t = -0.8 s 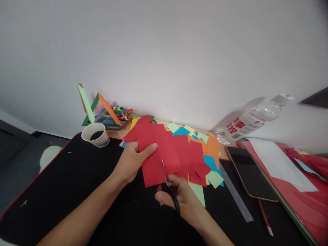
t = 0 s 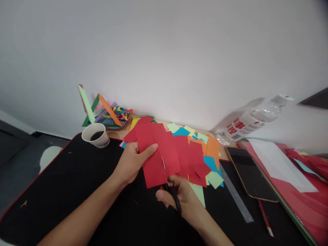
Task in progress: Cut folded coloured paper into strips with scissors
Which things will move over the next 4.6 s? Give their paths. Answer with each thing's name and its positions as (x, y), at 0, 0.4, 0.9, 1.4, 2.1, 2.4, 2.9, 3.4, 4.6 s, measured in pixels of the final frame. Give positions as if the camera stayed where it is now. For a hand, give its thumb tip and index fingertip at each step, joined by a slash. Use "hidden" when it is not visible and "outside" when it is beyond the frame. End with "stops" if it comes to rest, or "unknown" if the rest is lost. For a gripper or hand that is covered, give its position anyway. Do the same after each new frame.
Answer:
red paper sheet: (158, 154) (158, 154) (158, 154) (156, 154) (158, 158) (159, 159) (159, 159) (159, 158) (149, 142)
black-handled scissors: (168, 184) (169, 184) (169, 184) (167, 184) (169, 185) (169, 185) (169, 186) (170, 185) (183, 175)
left hand: (159, 145)/(159, 148) (160, 145)/(159, 147) (159, 145)/(159, 146) (157, 143)/(155, 142) (161, 147)/(158, 146) (161, 147)/(159, 146) (161, 147)/(159, 145) (161, 147)/(159, 145) (148, 134)/(145, 131)
right hand: (153, 198)/(161, 196) (152, 195)/(158, 193) (153, 193)/(163, 200) (151, 198)/(158, 192) (155, 199)/(155, 182) (156, 201)/(155, 180) (156, 195)/(156, 181) (155, 194)/(158, 186) (168, 176)/(173, 166)

